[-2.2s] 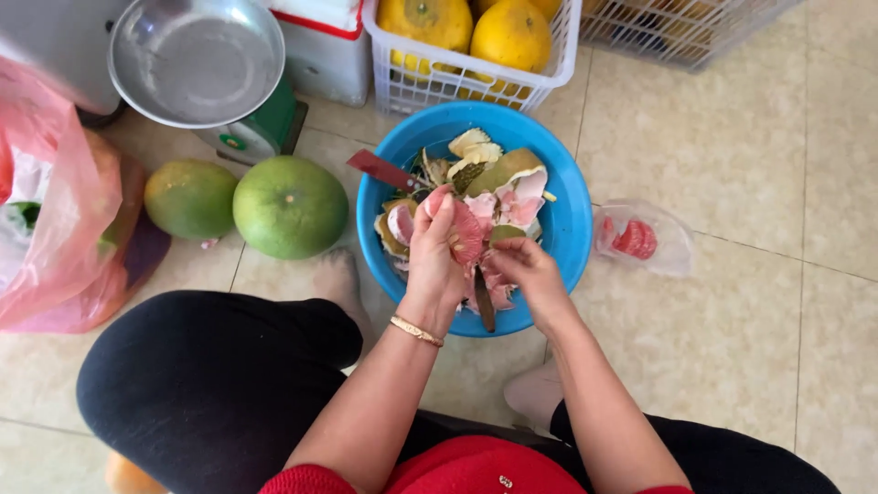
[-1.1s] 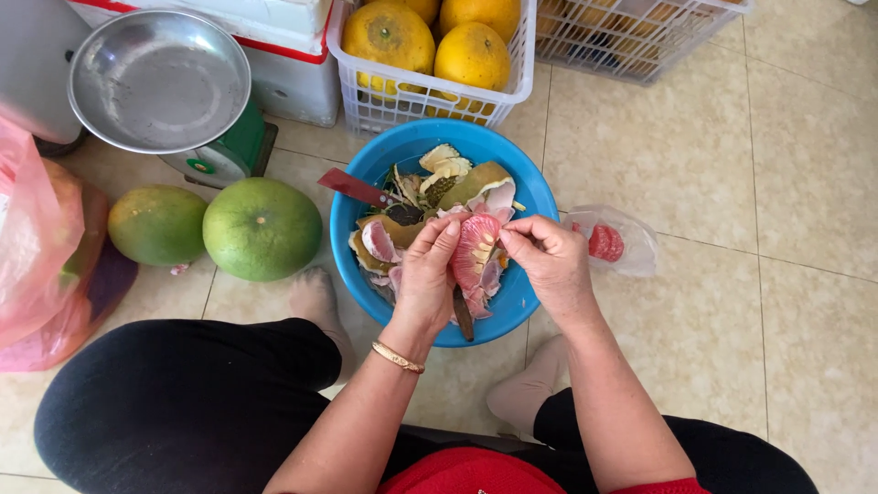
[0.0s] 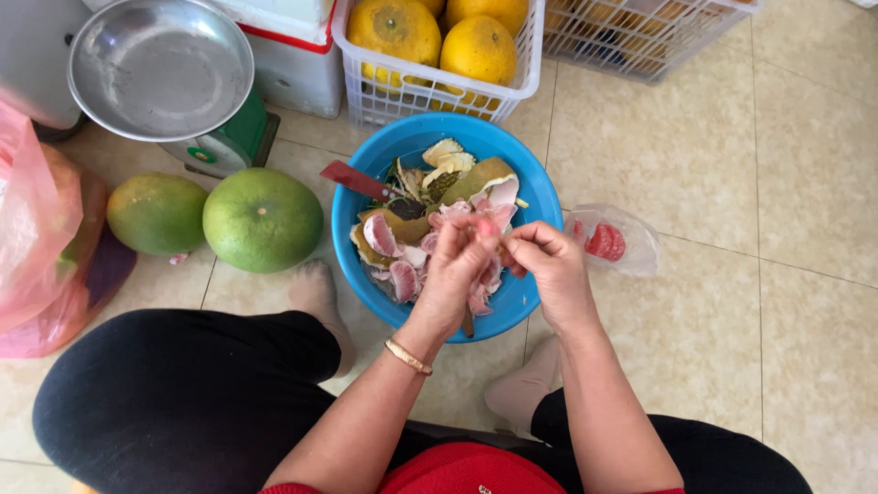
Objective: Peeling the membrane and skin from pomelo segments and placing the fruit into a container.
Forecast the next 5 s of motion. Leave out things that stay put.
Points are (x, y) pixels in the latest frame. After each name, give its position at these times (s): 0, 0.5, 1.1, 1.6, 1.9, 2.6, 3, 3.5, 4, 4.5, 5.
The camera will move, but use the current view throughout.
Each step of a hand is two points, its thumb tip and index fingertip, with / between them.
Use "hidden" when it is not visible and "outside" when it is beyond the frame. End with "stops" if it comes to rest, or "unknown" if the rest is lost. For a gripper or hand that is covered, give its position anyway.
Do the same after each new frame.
pink pomelo segment: (486, 236) (457, 228) (467, 235) (470, 247) (473, 246) (494, 254) (484, 271) (471, 266) (459, 261) (447, 257) (451, 246)
left hand: (492, 235)/(487, 221) (461, 227)/(452, 201) (473, 239)/(462, 212) (473, 223)/(464, 211) (470, 222)/(465, 218) (501, 250)/(509, 225) (470, 232)/(481, 215) unknown
right hand: (511, 244)/(504, 244) (467, 271)/(467, 272) (481, 271)/(476, 273) (489, 280)/(481, 276) (490, 270)/(491, 271) (513, 253)/(518, 260) (512, 261)/(506, 264) (486, 273)/(488, 265) (478, 270)/(475, 274) (484, 281)/(498, 285) (433, 303)/(451, 294)

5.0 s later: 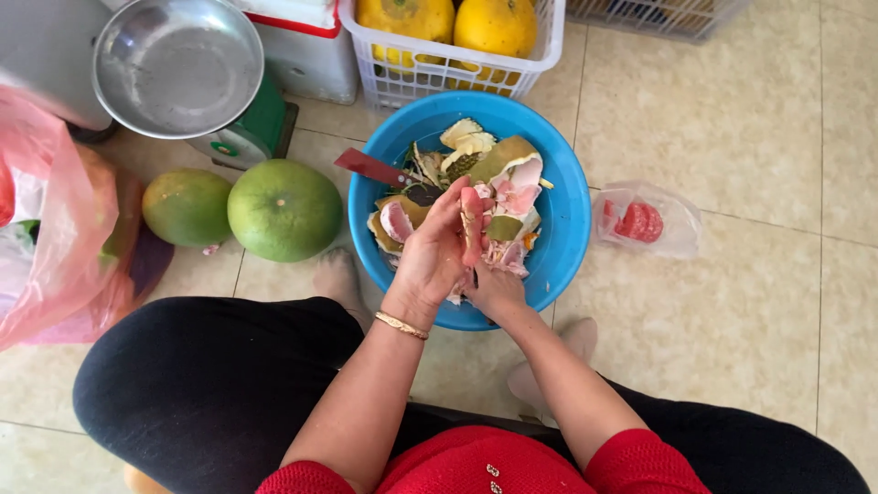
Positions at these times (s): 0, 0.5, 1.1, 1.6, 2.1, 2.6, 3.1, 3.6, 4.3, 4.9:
pink pomelo segment: (471, 226) (479, 241) (486, 237) (488, 233) (488, 231) (491, 231) (493, 231) (487, 222) (487, 236) (489, 232)
left hand: (449, 199)/(464, 181) (480, 213)/(476, 194) (484, 217)/(478, 207) (488, 217)/(481, 206) (484, 214)/(477, 203) (492, 218)/(482, 207) (495, 219)/(487, 208) (491, 216)/(484, 209) (470, 206)/(473, 195) (482, 205)/(480, 195)
right hand: (457, 286)/(475, 275) (489, 218)/(497, 216) (496, 224)/(502, 225) (496, 224)/(502, 222) (496, 221)/(500, 217) (498, 221)/(504, 217) (500, 220)/(507, 216) (503, 219)/(509, 221) (499, 216)/(500, 214) (513, 222)/(509, 220)

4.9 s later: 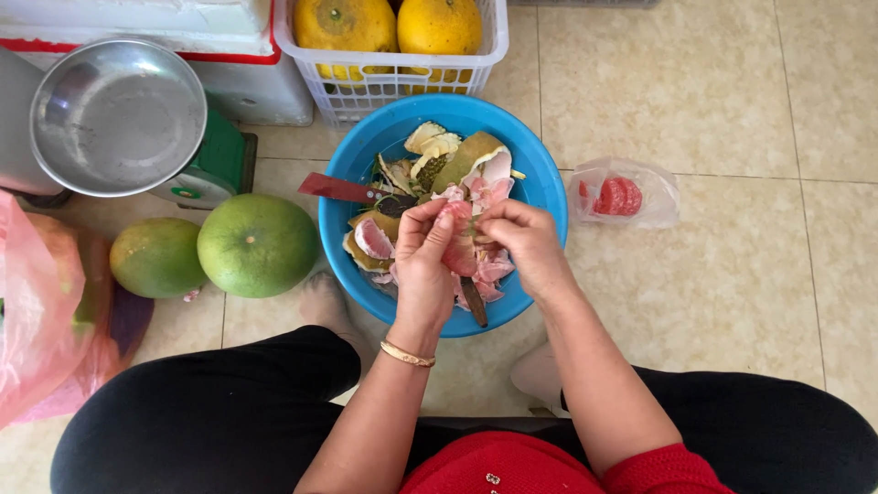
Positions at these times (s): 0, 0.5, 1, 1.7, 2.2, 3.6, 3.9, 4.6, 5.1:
pink pomelo segment: (458, 239) (452, 240) (439, 237) (452, 241) (441, 240) (427, 229) (434, 234) (418, 234) (435, 243)
small knife with wooden handle: (469, 290) (469, 290) (469, 290) (469, 290) (469, 290) (469, 290) (463, 280) (516, 271) (521, 312)
left hand: (445, 214)/(442, 203) (438, 210)/(433, 196) (411, 208)/(426, 191) (424, 210)/(442, 193) (414, 209)/(435, 191) (403, 202)/(414, 191) (401, 206)/(429, 194) (393, 201)/(416, 188) (397, 209)/(436, 205)
right hand: (481, 225)/(476, 224) (462, 237)/(461, 228) (476, 231)/(480, 231) (463, 246)/(463, 240) (494, 242)/(490, 235) (488, 231)/(501, 234) (448, 292)/(462, 256) (529, 266)/(499, 243) (514, 311)/(499, 252)

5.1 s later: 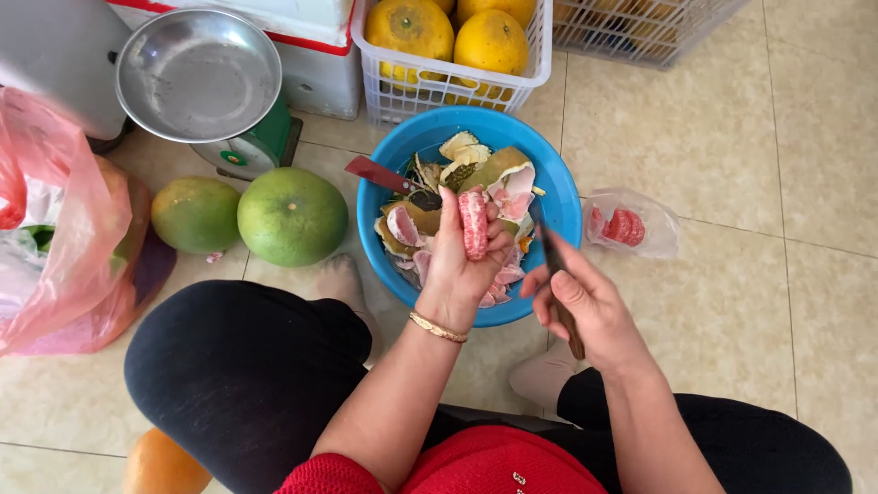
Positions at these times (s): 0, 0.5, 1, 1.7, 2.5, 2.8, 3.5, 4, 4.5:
pink pomelo segment: (473, 224) (478, 219) (481, 216) (483, 221) (479, 214) (480, 216) (504, 222) (493, 217) (476, 213)
small knife with wooden handle: (557, 279) (508, 286) (516, 273) (520, 286) (519, 278) (521, 272) (539, 282) (523, 275) (528, 263)
left hand: (445, 188)/(480, 190) (433, 191)/(475, 186) (434, 189)/(480, 197) (430, 187)/(478, 198) (429, 185)/(476, 209) (439, 187)/(485, 218) (468, 175)/(496, 178) (453, 178)/(478, 174) (438, 187)/(461, 172)
right hand: (551, 277)/(540, 229) (505, 294)/(503, 242) (510, 284)/(510, 230) (525, 302)/(529, 237) (511, 297)/(510, 244) (510, 286)/(505, 236) (532, 287)/(528, 250) (520, 296)/(535, 230) (510, 288)/(516, 233)

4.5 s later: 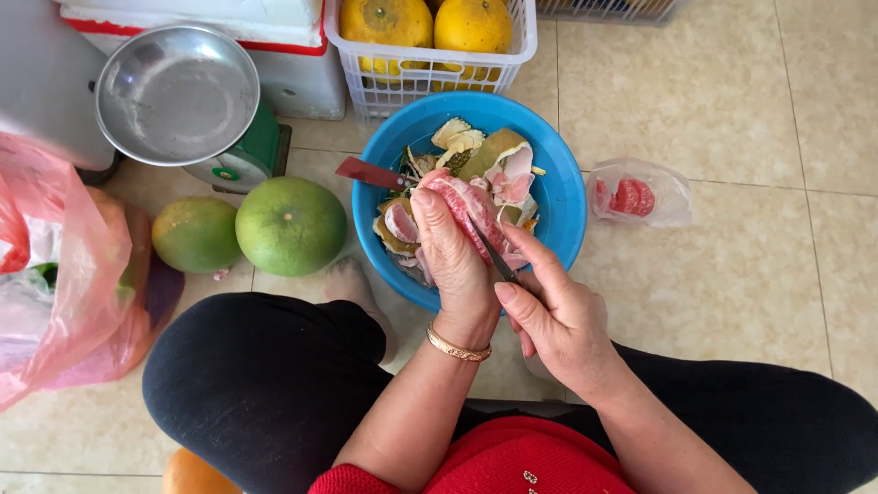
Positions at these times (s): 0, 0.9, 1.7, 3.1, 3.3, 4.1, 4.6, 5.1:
pink pomelo segment: (461, 213) (484, 221) (498, 229) (498, 224) (510, 232) (532, 237) stops
small knife with wooden handle: (506, 273) (536, 274) (650, 215) (540, 242) (552, 235) (604, 252) (578, 254) (575, 250)
left hand: (417, 191)/(441, 172) (438, 185)/(447, 173) (480, 195)/(495, 181) (477, 203)/(483, 182) (487, 207)/(495, 187) (524, 213)/(535, 194) (518, 210)/(529, 188) (529, 215)/(538, 194)
right hand: (504, 288)/(505, 229) (530, 264)/(516, 226) (657, 202)/(631, 149) (526, 255)/(521, 214) (553, 250)/(538, 221) (602, 246)/(570, 223) (565, 272)/(548, 205) (569, 269)/(553, 220)

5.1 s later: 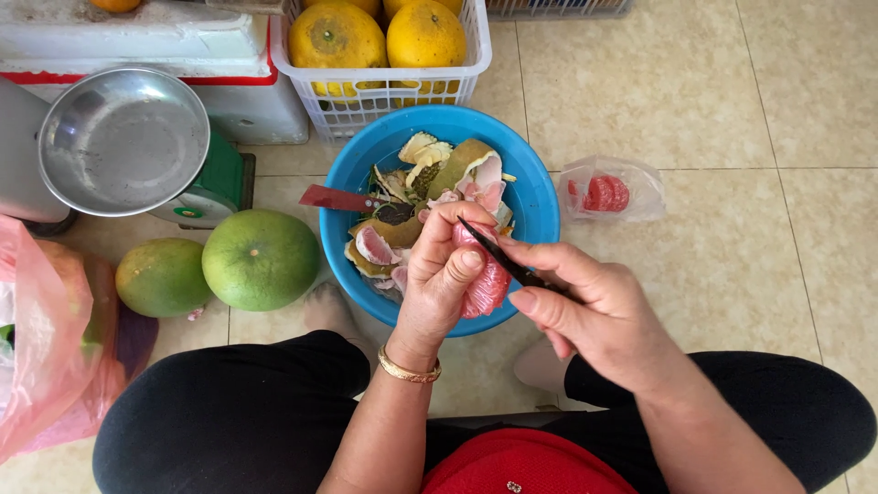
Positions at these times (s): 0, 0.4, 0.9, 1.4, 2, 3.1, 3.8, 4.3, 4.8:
pink pomelo segment: (483, 273) (492, 277) (466, 269) (448, 245) (466, 246) (426, 225) (522, 211) (599, 187) (602, 185)
small knife with wooden handle: (528, 279) (568, 283) (511, 285) (484, 285) hidden hidden hidden hidden hidden
left hand: (473, 253)/(485, 225) (488, 258)/(501, 235) (446, 240)/(469, 222) (422, 214)/(439, 201) (454, 219)/(462, 204) (387, 208)/(418, 193) (513, 191)/(522, 178) (580, 192)/(565, 165) (542, 204)/(530, 178)
right hand: (524, 300)/(503, 249) (567, 286)/(525, 247) (553, 240)/(551, 183) (480, 252)/(481, 250) (491, 215)/(493, 226) (430, 252)/(432, 202) (512, 222)/(525, 194) (596, 191)/(609, 178) (584, 198)/(589, 185)

